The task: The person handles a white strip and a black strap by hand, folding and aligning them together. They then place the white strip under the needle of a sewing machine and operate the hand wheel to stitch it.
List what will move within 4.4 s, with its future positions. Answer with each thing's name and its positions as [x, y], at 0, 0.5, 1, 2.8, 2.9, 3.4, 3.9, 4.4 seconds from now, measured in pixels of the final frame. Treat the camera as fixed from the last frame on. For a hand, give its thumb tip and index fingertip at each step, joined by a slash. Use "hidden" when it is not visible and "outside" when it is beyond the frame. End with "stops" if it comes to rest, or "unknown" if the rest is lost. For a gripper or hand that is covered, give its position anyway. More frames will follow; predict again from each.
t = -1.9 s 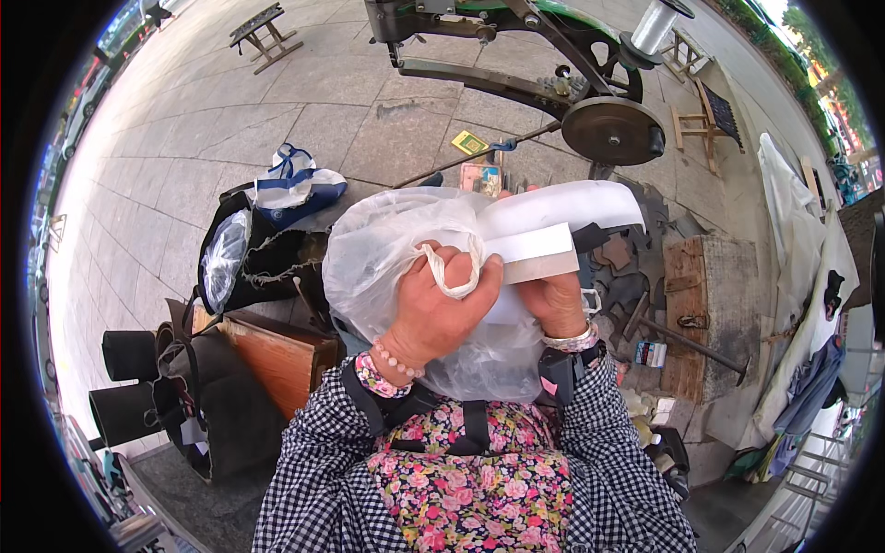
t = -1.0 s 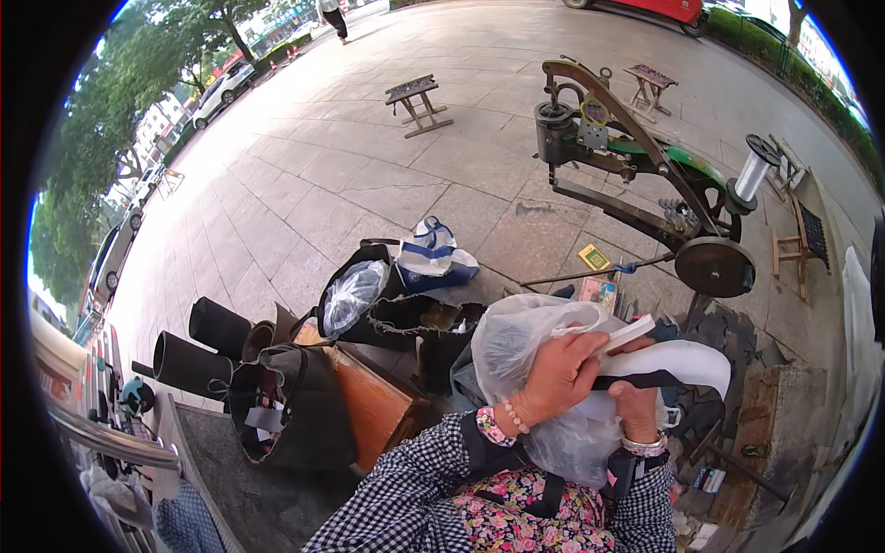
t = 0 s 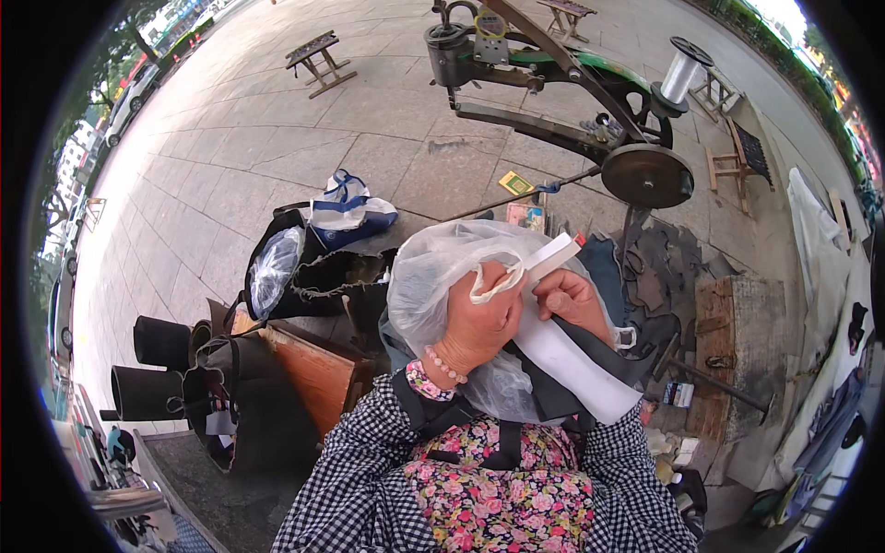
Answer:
black strap: [597, 353] [606, 368] [599, 374] [597, 365] [596, 366] [600, 366] [602, 363] [605, 360]
beige strip: [550, 263] [557, 275] [546, 284] [530, 288] [528, 289] [548, 275] [533, 286] [546, 279]
left hand: [513, 294]/[527, 273] [519, 293]/[528, 276] [516, 291]/[528, 282] [488, 207]/[491, 200] [492, 207]/[495, 200] [526, 283]/[532, 269] [499, 231]/[495, 245] [516, 305]/[528, 274]
right hand: [548, 296]/[537, 291] [544, 290]/[535, 284] [538, 301]/[529, 295] [532, 293]/[522, 287] [532, 292]/[523, 285] [534, 292]/[524, 284] [539, 288]/[528, 274] [549, 287]/[538, 272]

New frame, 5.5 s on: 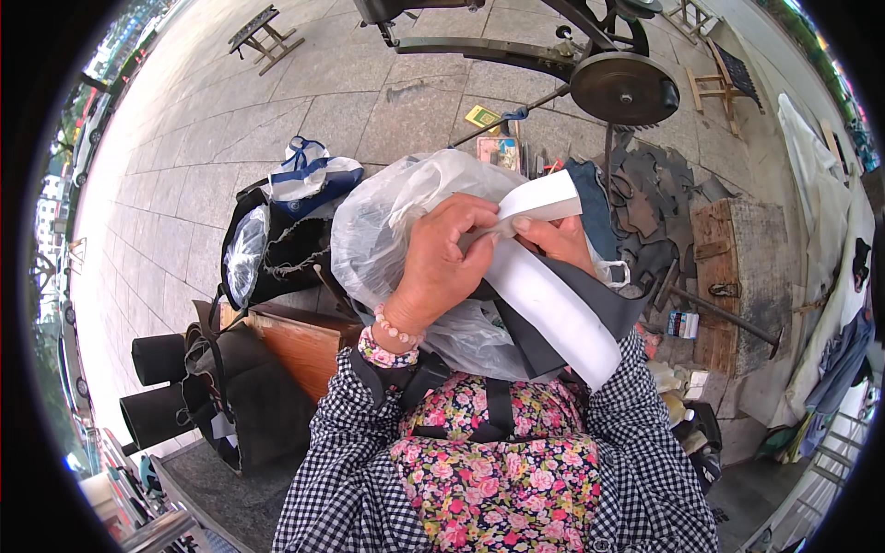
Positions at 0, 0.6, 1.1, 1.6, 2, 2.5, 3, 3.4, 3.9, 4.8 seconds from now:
long white strip: [553, 304] [554, 307] [550, 305] [555, 308] [552, 309] [547, 318] [541, 312] [541, 322] [538, 326] [529, 321]
black strap: [602, 297] [600, 298] [598, 294] [603, 298] [602, 301] [594, 303] [590, 304] [581, 313] [576, 320] [578, 324]
beige strip: [526, 217] [539, 210] [531, 211] [519, 220] [530, 215] [535, 219] [519, 208] [531, 201] [525, 203] [505, 220]
left hand: [488, 238]/[491, 223] [489, 237]/[496, 227] [472, 228]/[487, 214] [485, 247]/[491, 219] [484, 254]/[490, 237] [488, 252]/[496, 235] [479, 243]/[481, 223] [504, 219]/[510, 204] [503, 209]/[510, 203] [467, 159]/[468, 167]
right hand: [520, 219]/[516, 201] [515, 216]/[510, 199] [513, 216]/[508, 198] [516, 221]/[511, 195] [512, 230]/[508, 199] [511, 229]/[503, 198] [512, 217]/[510, 189] [504, 223]/[508, 199] [496, 228]/[501, 204] [493, 241]/[495, 209]

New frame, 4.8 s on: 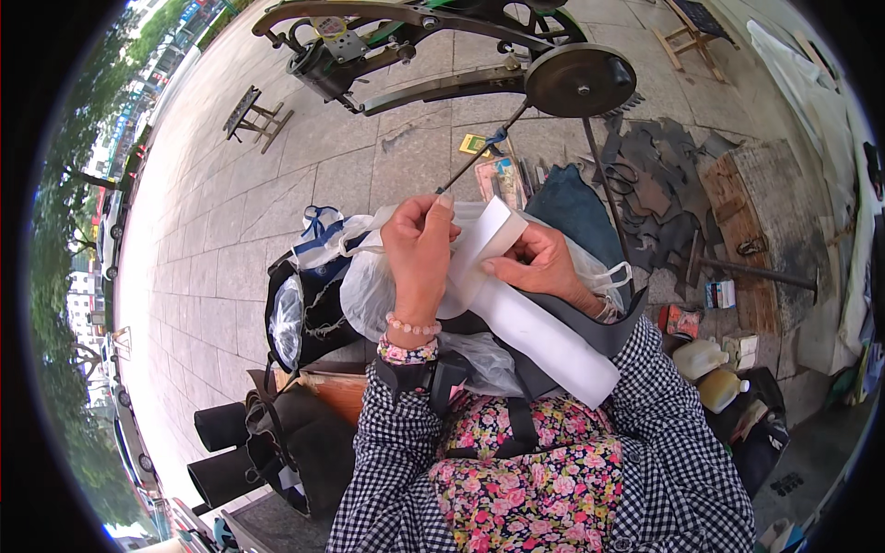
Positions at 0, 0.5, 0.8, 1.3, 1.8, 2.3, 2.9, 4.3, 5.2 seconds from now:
long white strip: [539, 335] [549, 319] [557, 315] [557, 308] [559, 274] [545, 199] [546, 195] [550, 232] [542, 237]
black strap: [588, 328] [595, 298] [597, 290] [602, 284] [617, 293] [569, 297] [565, 311] [566, 335] [562, 333]
beige strip: [495, 246] [501, 222] [510, 214] [508, 215] [516, 210] [508, 223] hidden [512, 214] [511, 219]
left hand: [443, 201]/[447, 207] [460, 228]/[468, 221] [491, 281]/[487, 258] [506, 303]/[507, 286] [488, 239]/[493, 234] [524, 270]/[496, 225] [504, 238]/[502, 209] [517, 237]/[521, 226] [502, 242]/[501, 238]
right hand: [488, 268]/[484, 238] [503, 232]/[493, 222] [513, 219]/[500, 217] [514, 215]/[503, 213] [511, 226]/[504, 220] [547, 203]/[522, 214] [535, 213]/[514, 216] [558, 220]/[539, 222] [543, 221]/[525, 223]

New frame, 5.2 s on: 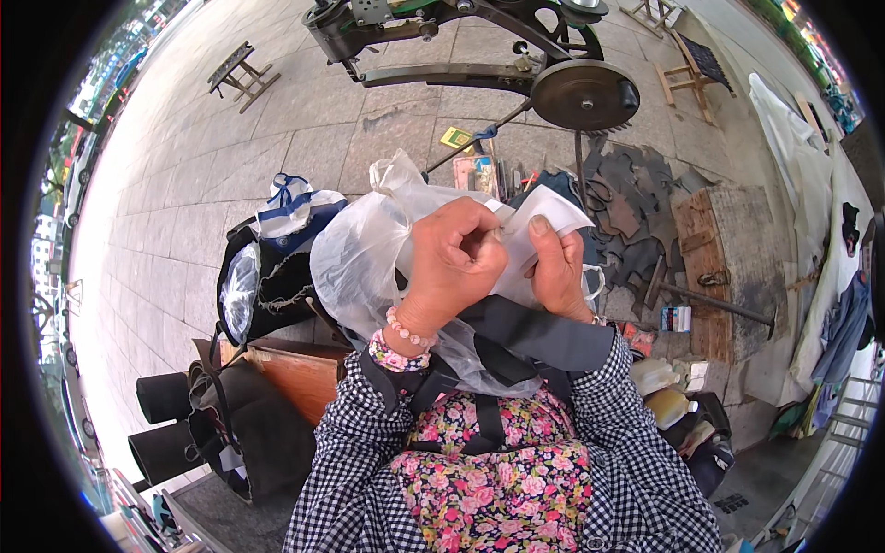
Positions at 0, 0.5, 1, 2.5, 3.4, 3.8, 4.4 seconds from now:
long white strip: [530, 238] [528, 235] [528, 235] [532, 217] [526, 216] [528, 221] [530, 223]
black strap: [536, 335] [532, 323] [532, 322] [535, 322] [536, 327] [534, 321] [535, 317]
beige strip: [501, 216] [481, 235] [481, 230] hidden hidden [469, 252] [479, 226]
left hand: [491, 236]/[491, 233] [467, 184]/[466, 182] [466, 177]/[463, 185] [491, 230]/[492, 226] [487, 239]/[486, 235] [465, 190]/[464, 193] [454, 182]/[453, 185]
right hand: [533, 222]/[513, 222] [545, 217]/[529, 211] [541, 217]/[525, 210] [525, 221]/[510, 216] [519, 223]/[503, 217] [535, 212]/[515, 214] [548, 209]/[519, 219]

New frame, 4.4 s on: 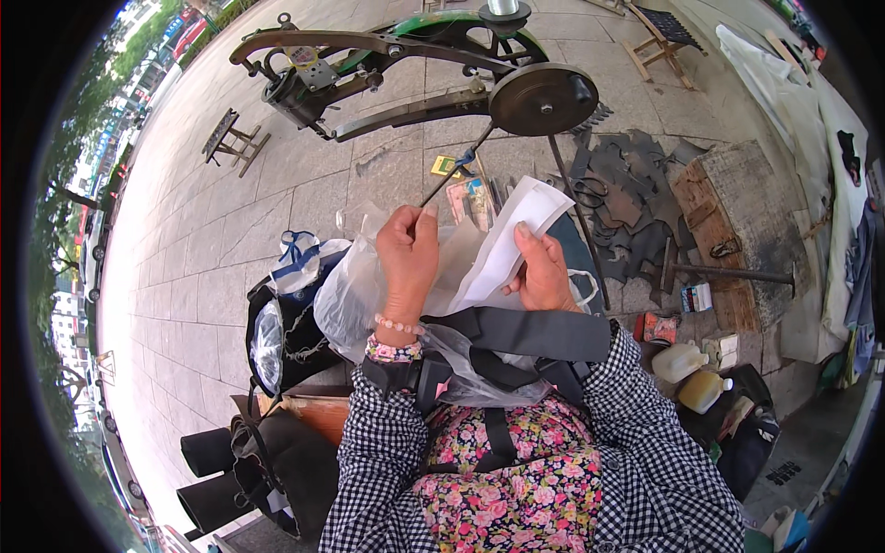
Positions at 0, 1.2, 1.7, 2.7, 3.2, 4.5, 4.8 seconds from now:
long white strip: [507, 242] [502, 229] [505, 232] [510, 209] [519, 206] [545, 226] [519, 269]
black strap: [530, 332] [531, 333] [528, 332] [521, 328] [507, 320] [513, 322] [501, 330]
beige strip: [459, 256] hidden [449, 263] [400, 237] [371, 223] [402, 235] [426, 235]
left hand: [432, 217]/[432, 220] [467, 247]/[465, 251] [420, 218]/[426, 221] [418, 234]/[421, 217] [377, 276]/[382, 266] [439, 283]/[433, 257] [440, 273]/[441, 265]
right hand: [521, 225]/[497, 240] [507, 235]/[488, 246] [517, 227]/[491, 239] [484, 251]/[478, 244] [499, 239]/[492, 230] [507, 248]/[494, 235] [470, 293]/[460, 247]

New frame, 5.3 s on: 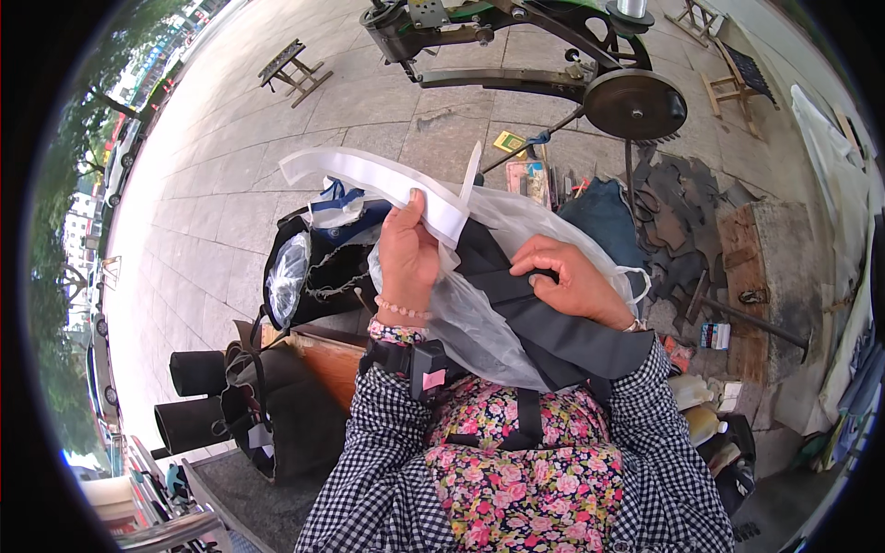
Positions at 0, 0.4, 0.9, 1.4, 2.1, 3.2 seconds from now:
long white strip: [384, 177] [389, 171] [638, 244] [637, 215] [640, 237] [651, 169]
black strap: [523, 301] [529, 301] [548, 307] [560, 297] [558, 321] [580, 255]
beige strip: [470, 173] [481, 181] [508, 197] [487, 193] [505, 209] [491, 214]
translucent white plastic bag: [463, 290] [463, 290] [463, 290] [463, 290] [463, 290] [483, 301]
left hand: [417, 193]/[423, 185] [430, 199]/[440, 191] [506, 248]/[506, 220] [473, 224]/[469, 208] [488, 233]/[484, 211] [461, 251]/[455, 222]
right hand: [541, 282]/[517, 272] [533, 288]/[520, 265] [563, 241]/[568, 233] [631, 210]/[619, 204] [578, 222]/[556, 209] [727, 211]/[702, 190]

